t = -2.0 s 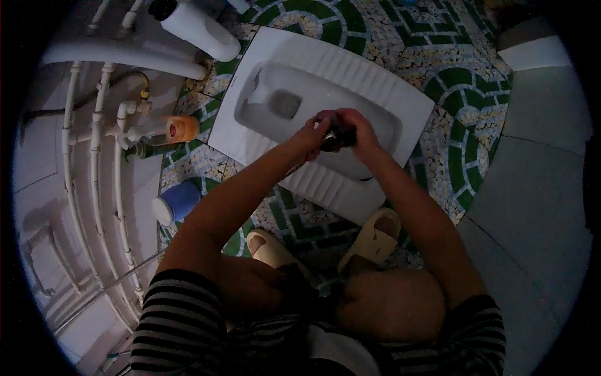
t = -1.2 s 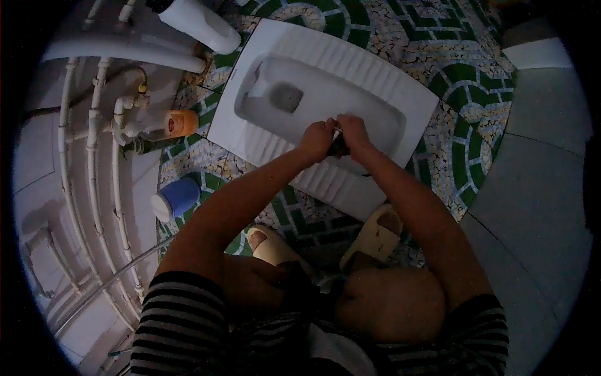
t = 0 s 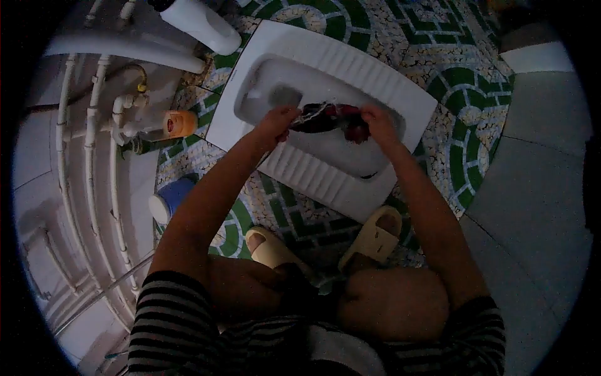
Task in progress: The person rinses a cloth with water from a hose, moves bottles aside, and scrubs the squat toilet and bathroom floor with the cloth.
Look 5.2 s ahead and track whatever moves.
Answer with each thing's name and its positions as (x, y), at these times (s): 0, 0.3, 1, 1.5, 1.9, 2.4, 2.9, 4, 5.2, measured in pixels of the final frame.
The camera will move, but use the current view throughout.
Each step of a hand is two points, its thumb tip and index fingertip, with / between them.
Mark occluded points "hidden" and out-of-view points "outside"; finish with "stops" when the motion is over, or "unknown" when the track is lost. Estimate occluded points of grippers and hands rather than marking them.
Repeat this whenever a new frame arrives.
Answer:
dark red and black cloth: (331, 119) (342, 139) (340, 112) (321, 111) (343, 127) (333, 126) (331, 112) (348, 141) (340, 130)
flexible metal hose: (120, 279) (124, 251) (123, 275) (115, 254) (115, 288) (108, 254) (114, 286) (119, 277) (120, 250)
left hand: (300, 110)/(301, 117) (323, 114)/(322, 131) (310, 120)/(305, 120) (319, 108)/(333, 117) (334, 112)/(340, 124) (311, 93)/(327, 120) (346, 107)/(327, 110) (310, 116)/(312, 122) (332, 132)/(336, 127)
right hand: (361, 113)/(359, 110) (339, 111)/(333, 115) (382, 100)/(374, 99) (336, 93)/(325, 94) (350, 101)/(333, 107) (349, 98)/(336, 100) (337, 94)/(325, 106) (342, 123)/(336, 120) (345, 107)/(339, 110)

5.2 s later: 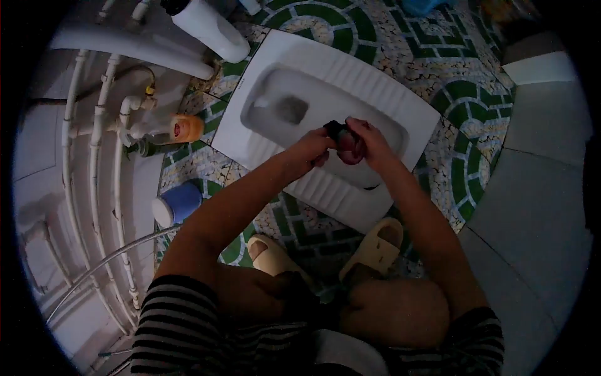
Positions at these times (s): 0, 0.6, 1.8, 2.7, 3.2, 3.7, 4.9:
dark red and black cloth: (346, 142) (339, 142) (337, 149) (349, 137) (348, 130) (357, 133) (328, 135)
flexible metal hose: (122, 250) (136, 276) (119, 282) (120, 274) (124, 254) (117, 289) (125, 250)
left hand: (338, 143)/(342, 139) (333, 126)/(346, 143) (333, 123)/(346, 138) (315, 121)/(317, 118) (357, 148)/(358, 145) (341, 155)/(346, 154) (331, 115)/(333, 113)
right hand: (351, 119)/(345, 122) (341, 124)/(340, 117) (334, 117)/(334, 130) (361, 125)/(356, 126) (362, 123)/(353, 126) (374, 118)/(361, 117) (325, 137)/(315, 137)

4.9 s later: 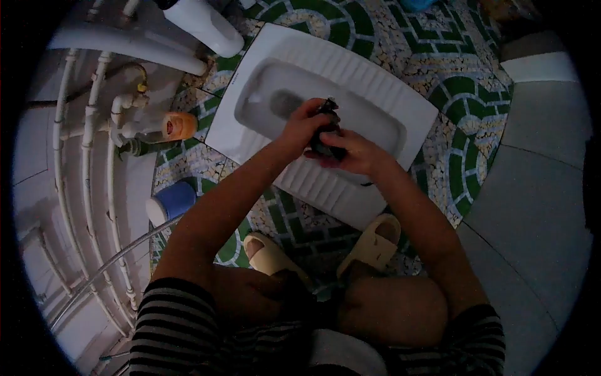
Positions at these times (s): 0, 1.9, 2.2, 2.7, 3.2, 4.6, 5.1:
dark red and black cloth: (326, 132) (327, 148) (319, 138) hidden hidden (332, 130) (431, 93)
flexible metal hose: (120, 255) (117, 264) (111, 284) (99, 297) (99, 281) (88, 309) (104, 277)
left hand: (329, 111)/(331, 108) (325, 128)/(325, 129) (301, 126)/(302, 119) unknown
right hand: (324, 134)/(312, 134) (312, 156)/(309, 152) (316, 147)/(317, 151) (248, 119)/(256, 122) (247, 109)/(254, 112) (327, 147)/(323, 150) (434, 109)/(439, 90)

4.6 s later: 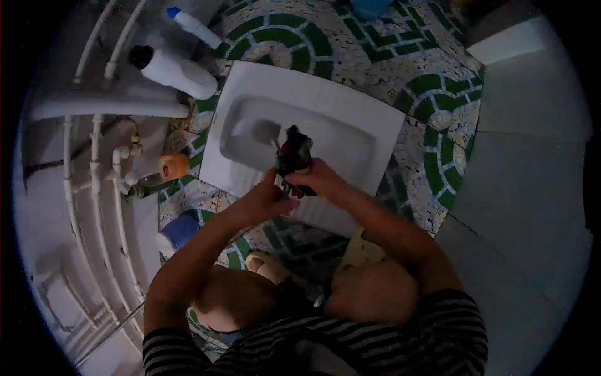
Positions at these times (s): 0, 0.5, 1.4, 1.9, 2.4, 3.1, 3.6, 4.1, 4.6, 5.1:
dark red and black cloth: (295, 160) (394, 99) (318, 134) (331, 96) (327, 98) (334, 95) (316, 75) (321, 66) stops
flexible metal hose: (117, 328) (132, 299) (136, 280) (121, 321) (117, 310) hidden (47, 265) stops
left hand: (287, 198)/(283, 173) (273, 185)/(279, 186) (241, 211)/(248, 215) (201, 237)/(203, 236) (83, 326)/(85, 327) (51, 259)/(46, 250) (140, 176)/(133, 161) (189, 81)/(171, 88) (175, 84)/(163, 85) (190, 94)/(181, 94)
right hand: (292, 176)/(291, 178) (399, 114)/(401, 95) (332, 133)/(324, 117) (332, 98)/(328, 85) (330, 100)/(327, 87) (340, 93)/(336, 83) (329, 85)/(321, 68) (329, 77)/(328, 58) stops

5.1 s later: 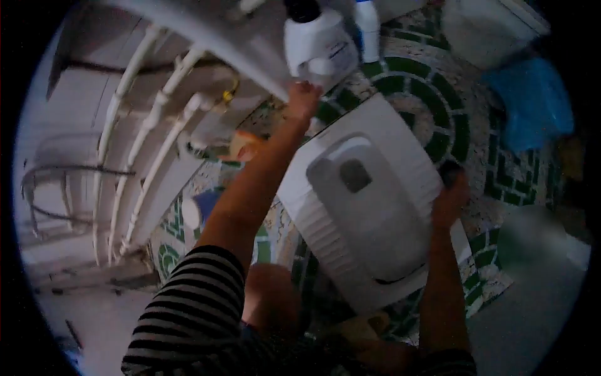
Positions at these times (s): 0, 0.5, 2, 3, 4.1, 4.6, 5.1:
dark red and black cloth: (451, 173) (450, 175) (449, 174) (449, 175) (452, 191) (394, 175) (368, 96)
clear pump bottle with orange label: (236, 146) (236, 147) (262, 105) stops
dark green pump bottle: (208, 151) (208, 151) (222, 141) (235, 126) stops
blue canister with white lid: (200, 208) (200, 208) (200, 208) (200, 208) (221, 151) stops
left hand: (318, 94)/(307, 84) (255, 153)/(241, 146) (234, 146)/(222, 143) (234, 173)/(215, 157) (223, 153)/(202, 129) (201, 136)/(198, 134) (198, 138)/(198, 136)
right hand: (447, 188)/(461, 171) (448, 188)/(459, 172) (449, 188)/(459, 174) (448, 186)/(458, 172) (457, 203)/(467, 190) (403, 187)/(409, 170) (368, 105)/(371, 91)

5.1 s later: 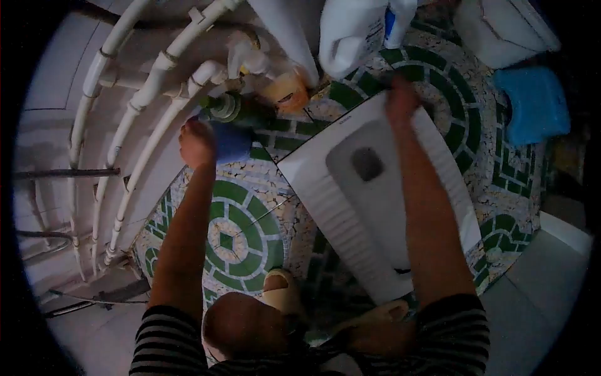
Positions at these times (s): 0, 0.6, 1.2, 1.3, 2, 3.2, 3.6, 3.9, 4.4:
dark red and black cloth: (393, 83) (378, 210) (437, 254) (454, 244) (205, 177) (477, 235) (469, 274) (476, 264) (397, 339)
left hand: (197, 123)/(195, 121) (190, 125)/(185, 114) (328, 231)/(329, 224) (330, 236)/(328, 227) (214, 172)/(202, 159) (361, 215)/(364, 206) (359, 190)/(358, 188) (348, 185)/(349, 180) (345, 186)/(347, 181)
right hand: (392, 92)/(396, 77) (390, 221)/(383, 206) (448, 259)/(451, 249) (459, 257)/(461, 249) (355, 262)/(345, 245) (476, 237)/(486, 233) (459, 271)/(469, 260) (469, 275)/(479, 264) (392, 339)/(406, 335)

